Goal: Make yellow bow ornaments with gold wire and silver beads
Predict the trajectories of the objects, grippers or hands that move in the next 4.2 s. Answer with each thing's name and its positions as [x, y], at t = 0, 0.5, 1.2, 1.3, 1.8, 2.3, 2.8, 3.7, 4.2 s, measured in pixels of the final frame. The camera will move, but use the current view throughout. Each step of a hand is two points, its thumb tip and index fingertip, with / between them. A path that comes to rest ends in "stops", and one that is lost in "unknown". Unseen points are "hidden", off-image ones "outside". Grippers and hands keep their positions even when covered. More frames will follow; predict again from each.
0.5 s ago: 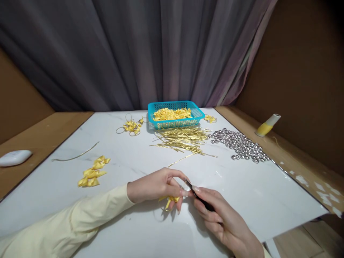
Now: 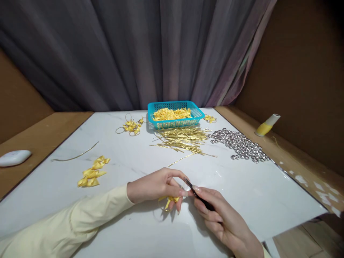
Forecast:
black thread snips: [200, 197] [200, 196] [201, 193] [201, 193] [214, 185] hidden hidden hidden hidden
yellow ribbon bow with gold wire: [171, 201] [170, 201] [170, 200] [170, 200] [170, 195] [174, 194] [179, 184] [186, 183] [185, 178]
left hand: [190, 193]/[193, 190] [188, 194]/[192, 191] [188, 194]/[192, 189] [189, 194]/[193, 189] [188, 186]/[192, 176] [188, 188]/[190, 168] [181, 175]/[186, 179] [182, 181]/[185, 181] [179, 173]/[188, 173]
right hand: [195, 187]/[191, 195] [195, 187]/[191, 195] [198, 185]/[198, 194] [198, 184]/[197, 194] [206, 188]/[205, 182] [192, 183]/[180, 177] [196, 173]/[187, 182] [191, 171]/[187, 177] [189, 167]/[189, 172]

